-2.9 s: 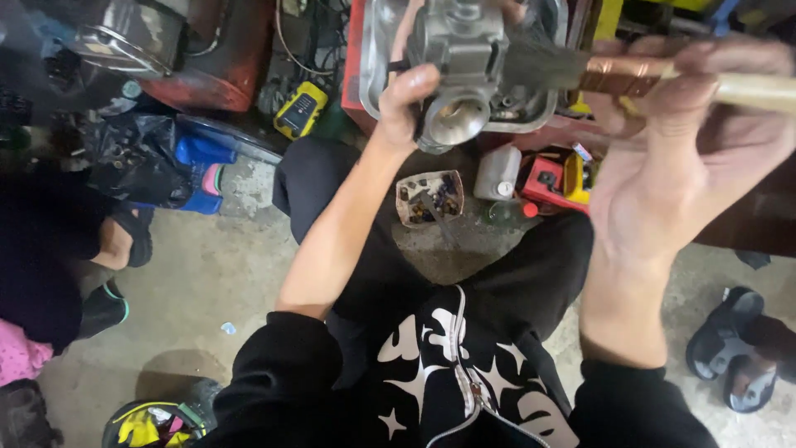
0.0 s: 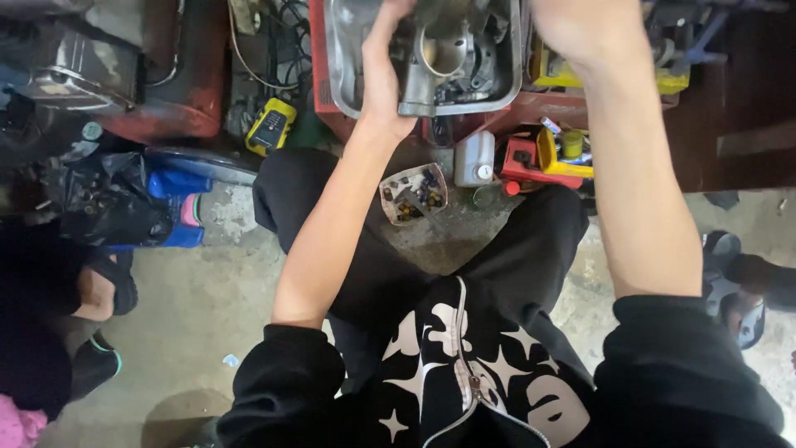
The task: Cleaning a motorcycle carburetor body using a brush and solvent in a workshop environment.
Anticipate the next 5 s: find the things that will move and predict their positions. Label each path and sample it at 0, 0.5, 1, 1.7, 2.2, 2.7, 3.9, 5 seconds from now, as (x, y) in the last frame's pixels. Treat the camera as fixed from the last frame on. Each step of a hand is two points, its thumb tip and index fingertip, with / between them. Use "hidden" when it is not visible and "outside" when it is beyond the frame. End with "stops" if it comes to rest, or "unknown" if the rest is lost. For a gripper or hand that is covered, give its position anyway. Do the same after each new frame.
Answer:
silver metal carburetor body: (438, 52) (402, 60) outside outside (422, 15) (408, 32) (418, 11) (416, 12)
wooden paintbrush with red-tipped handle: hidden hidden outside outside (509, 5) outside (568, 24) (533, 56)
left hand: (409, 7)/(431, 13) (372, 15)/(408, 35) outside outside unknown

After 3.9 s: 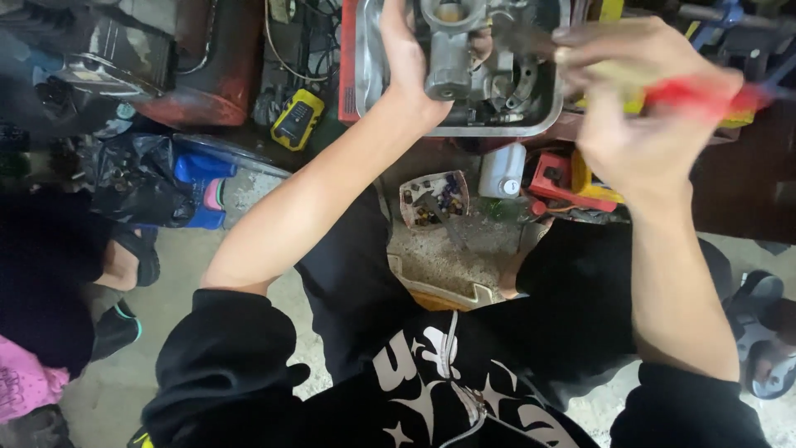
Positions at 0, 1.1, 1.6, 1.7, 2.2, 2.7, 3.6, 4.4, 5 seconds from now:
silver metal carburetor body: (453, 31) (451, 30) (464, 18) (477, 17) (493, 23) (490, 22) (526, 25) (524, 29) (554, 34)
wooden paintbrush with red-tipped handle: (622, 77) (577, 106) (678, 26) (685, 38) (668, 31) (721, 23) hidden outside outside
left hand: outside/(464, 1) outside outside/(445, 7) outside outside (504, 5)/outside (536, 74)/outside (489, 46)/outside (488, 8)/(556, 37)
right hand: (608, 55)/(574, 59) (563, 92)/(536, 98) (659, 11)/(675, 16) (667, 34)/(680, 29) (617, 32)/(623, 17) (648, 17)/outside outside outside (721, 12)/outside

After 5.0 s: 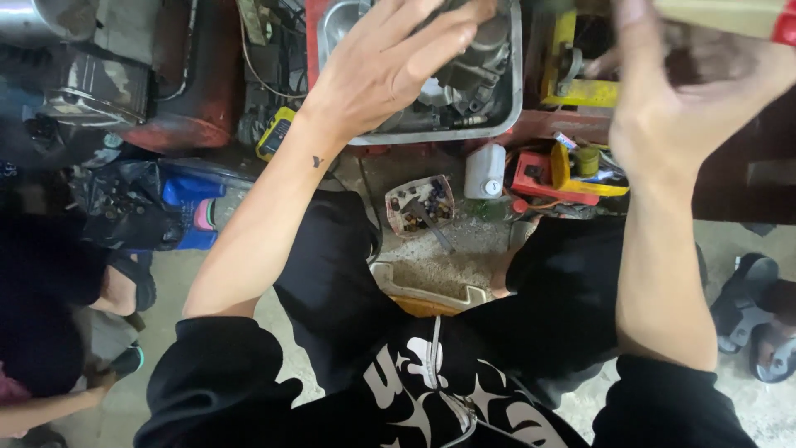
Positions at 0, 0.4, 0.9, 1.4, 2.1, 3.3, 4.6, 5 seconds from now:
silver metal carburetor body: (473, 37) (475, 36) (463, 41) (462, 36) (446, 31) (436, 41) (432, 41) (440, 48)
wooden paintbrush with red-tipped handle: (696, 10) (685, 12) (623, 27) (677, 28) (662, 22) (631, 19) (576, 60) (599, 47)
left hand: (417, 18)/(464, 41) (409, 18)/(462, 28) (439, 43)/(432, 3) (439, 69)/outside (471, 53)/outside (408, 9)/(442, 29) (399, 6)/(428, 17) (405, 6)/(434, 34)
right hand: (624, 5)/outside (631, 10)/outside (591, 23)/(665, 16) (611, 13)/(661, 17) (596, 7)/outside (595, 14)/(602, 35) (540, 40)/(555, 37) (570, 29)/(586, 32)

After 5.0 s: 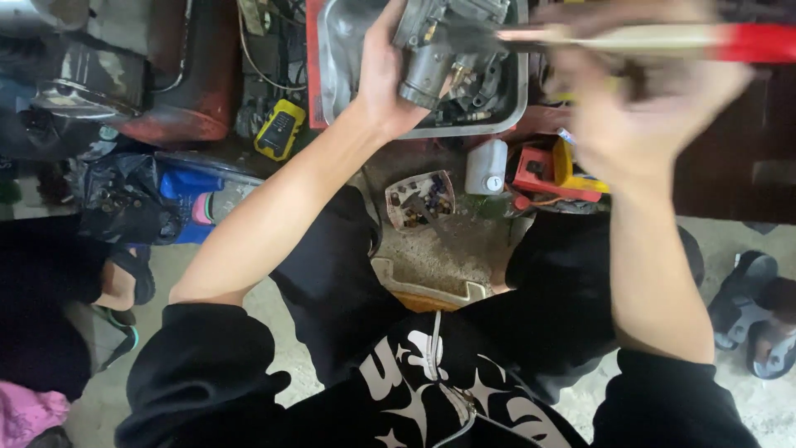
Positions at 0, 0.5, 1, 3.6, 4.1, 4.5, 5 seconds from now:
silver metal carburetor body: (448, 40) (448, 55) (441, 41) hidden (467, 40) (467, 43) (468, 46)
wooden paintbrush with red-tipped handle: (616, 39) (612, 18) (547, 121) (710, 37) (638, 55) (625, 60) (651, 60)
left hand: outside/(441, 25) (415, 14)/(444, 30) (417, 23)/outside unknown
right hand: (586, 20)/(603, 23) (599, 24)/(627, 43) (519, 97)/(499, 116) (662, 21)/(707, 27) (656, 29)/(670, 33) (609, 40)/(630, 44) (622, 37)/(614, 54)

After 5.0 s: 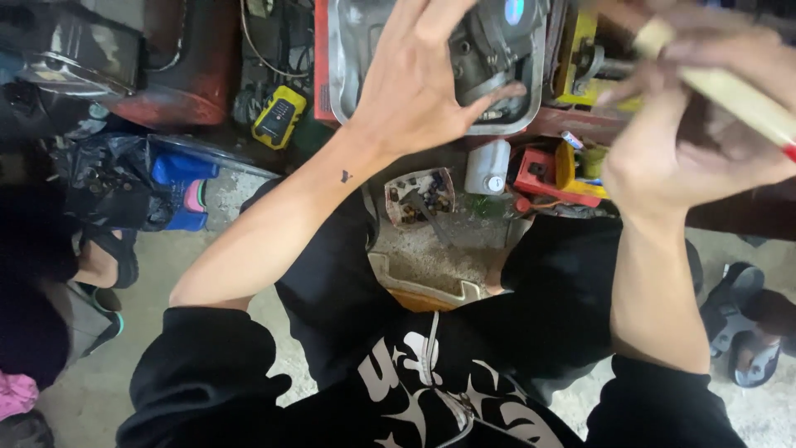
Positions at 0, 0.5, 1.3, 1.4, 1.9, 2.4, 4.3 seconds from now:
silver metal carburetor body: (491, 44) (501, 27) (493, 29) (491, 26) (494, 40) (481, 36) hidden
wooden paintbrush with red-tipped handle: (696, 72) (636, 98) (661, 74) (665, 119) (588, 168) (699, 76) (489, 160)
left hand: (521, 84)/outside (521, 77)/outside (519, 74)/outside (511, 73)/outside (494, 45)/outside (489, 51)/outside unknown
right hand: (666, 45)/(657, 63) (608, 68)/(590, 76) (638, 65)/(627, 60) (627, 94)/(633, 80) (534, 137)/(529, 141) (661, 50)/(692, 62) (470, 139)/(461, 130)

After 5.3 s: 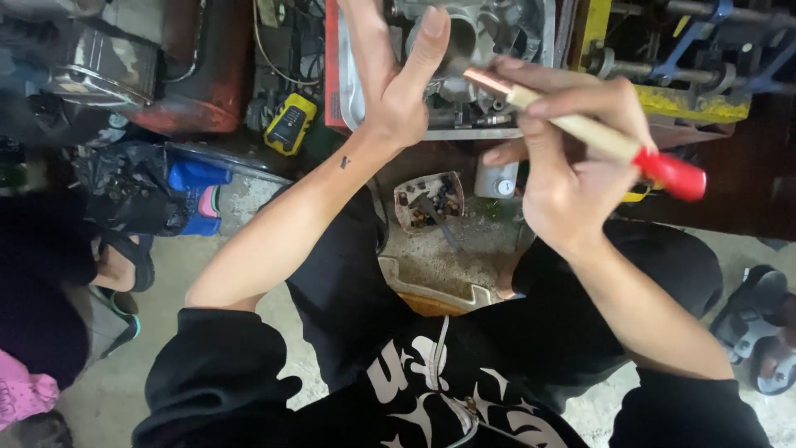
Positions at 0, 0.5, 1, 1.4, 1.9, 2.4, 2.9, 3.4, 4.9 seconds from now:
silver metal carburetor body: hidden (448, 28) (441, 33) (472, 49) (477, 45) (484, 52) (477, 50) (433, 26) (454, 41)
wooden paintbrush with red-tipped handle: (572, 122) (529, 150) (677, 106) (732, 19) (670, 89) (737, 65) (752, 57) hidden (629, 98)
right hand: (531, 103)/(532, 117) (492, 139)/(495, 142) (650, 93)/(645, 102) (709, 29)/(720, 26) (640, 53)/(655, 59) (697, 25)/(706, 31) (703, 32)/(720, 48) (766, 9)/outside (603, 87)/(596, 95)

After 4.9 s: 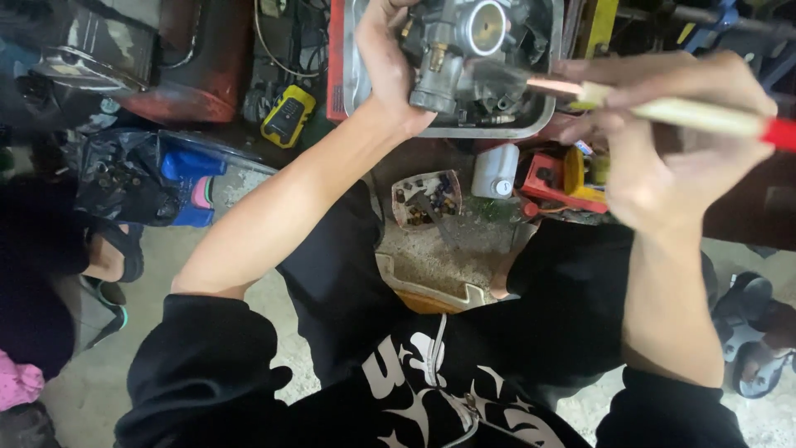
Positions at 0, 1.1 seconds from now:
wooden paintbrush with red-tipped handle: (641, 106) (592, 161)
right hand: (615, 93)/(607, 101) (546, 132)/(543, 153)

